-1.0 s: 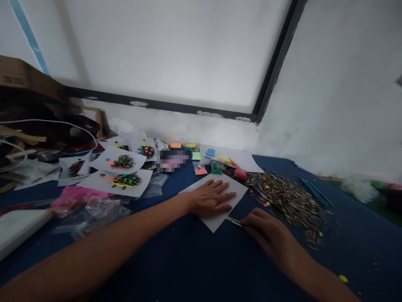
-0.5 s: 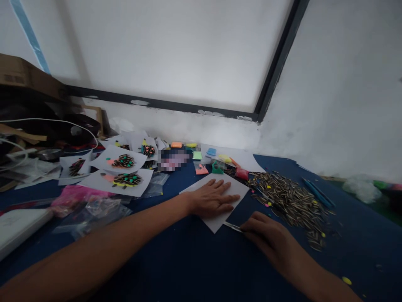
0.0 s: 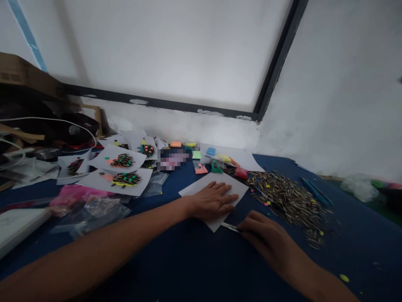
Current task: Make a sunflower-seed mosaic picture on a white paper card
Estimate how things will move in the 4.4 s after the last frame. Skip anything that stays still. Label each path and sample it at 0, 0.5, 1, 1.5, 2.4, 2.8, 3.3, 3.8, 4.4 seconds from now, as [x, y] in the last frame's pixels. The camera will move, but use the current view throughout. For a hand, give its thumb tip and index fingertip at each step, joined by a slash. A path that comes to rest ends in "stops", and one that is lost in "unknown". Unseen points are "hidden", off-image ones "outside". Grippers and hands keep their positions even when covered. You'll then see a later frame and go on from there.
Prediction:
white paper sheet: [215, 201] [214, 201] [215, 201] [214, 201] [214, 200] [218, 199] [218, 200] [230, 183] [255, 159]
thin metal knife: [231, 227] [228, 230] [225, 234] [236, 227] [263, 199] [256, 195] [262, 201] [269, 207] [269, 207]
left hand: [235, 208]/[239, 197] [236, 211]/[239, 197] [236, 212]/[240, 197] [222, 202]/[232, 197] [206, 181]/[200, 181] [203, 179]/[204, 175] [209, 183]/[205, 178] [209, 180]/[208, 173] [210, 172]/[212, 169]
right hand: [241, 229]/[237, 237] [237, 231]/[233, 239] [235, 235]/[233, 246] [249, 230]/[246, 238] [272, 205]/[271, 207] [258, 199]/[260, 203] [243, 182]/[247, 185] [259, 169]/[259, 174] [286, 163]/[289, 163]

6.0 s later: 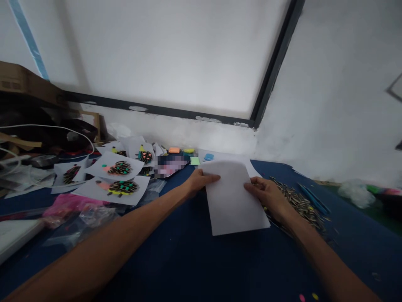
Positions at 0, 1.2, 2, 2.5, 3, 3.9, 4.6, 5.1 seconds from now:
white paper sheet: [234, 197] [218, 194] [235, 190] [229, 186] [221, 178] [255, 164] [218, 204] [220, 183]
white paper sheet: hidden hidden [236, 192] [259, 180] [254, 162] hidden [249, 173] [249, 173]
right hand: [243, 185]/[244, 185] [234, 188]/[235, 193] [253, 181]/[256, 180] [268, 179]/[268, 167] [257, 174]/[259, 159] [250, 175]/[246, 180] [245, 203]/[228, 188] [234, 199]/[228, 200]

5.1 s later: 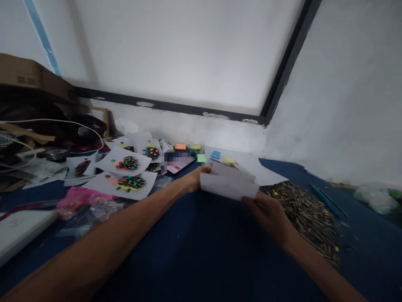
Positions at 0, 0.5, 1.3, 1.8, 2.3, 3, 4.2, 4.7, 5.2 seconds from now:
white paper sheet: [229, 182] [242, 177] [243, 180] [247, 186] [249, 187] [248, 200] [247, 188] stops
right hand: [244, 199]/[237, 200] [255, 189]/[257, 198] [258, 184]/[263, 182] [265, 182]/[262, 187] [268, 182]/[266, 191] [250, 190]/[248, 194] [256, 186]/[250, 191] [254, 188]/[249, 191] unknown

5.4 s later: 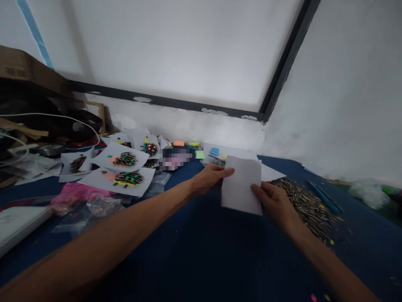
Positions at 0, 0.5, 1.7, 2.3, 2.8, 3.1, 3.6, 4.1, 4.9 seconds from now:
white paper sheet: [242, 185] [239, 187] [247, 186] [261, 177] [265, 165] [256, 164] [254, 165] [208, 205] [206, 201]
thin metal knife: hidden hidden hidden hidden hidden hidden [275, 214] [269, 211] [261, 206]
left hand: [237, 170]/[236, 178] [230, 163]/[226, 166] [234, 177]/[232, 180] [244, 174]/[241, 178] [251, 185]/[244, 192] [248, 184]/[240, 190] [226, 170]/[222, 176] [231, 172]/[234, 173] [213, 195]/[213, 187]
right hand: [250, 185]/[245, 187] [246, 187]/[243, 190] [264, 176]/[263, 183] [240, 186]/[239, 181] [247, 183]/[248, 189] [268, 175]/[272, 184] [274, 174]/[278, 185] [239, 196]/[242, 207] [268, 210]/[268, 213]

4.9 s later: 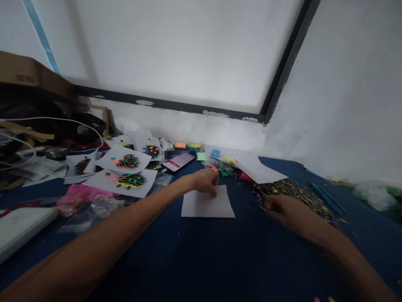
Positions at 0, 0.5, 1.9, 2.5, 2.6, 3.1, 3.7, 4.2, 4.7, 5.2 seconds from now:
white paper sheet: [207, 202] [213, 205] [213, 211] [217, 197] [218, 198] [218, 194] [216, 195] [217, 196] [215, 192] [214, 191]
thin metal knife: [263, 208] [250, 197] [248, 201] [249, 201] [249, 200] [251, 198] [245, 200] [246, 209] [243, 205] [243, 204]
left hand: [215, 197]/[215, 188] [221, 189]/[223, 191] [223, 204]/[224, 197] [226, 185]/[224, 189] [227, 183]/[226, 186] [224, 183]/[228, 184] [222, 187]/[225, 187] [230, 196]/[235, 195] [229, 195]/[233, 191] [231, 197]/[235, 190]
right hand: [269, 211]/[270, 214] [256, 200]/[253, 203] [252, 203]/[250, 205] [250, 203]/[249, 206] [251, 202]/[250, 206] [254, 201]/[251, 204] [253, 203]/[247, 204] [252, 210]/[253, 214] [251, 207]/[247, 208] [253, 207]/[249, 209]

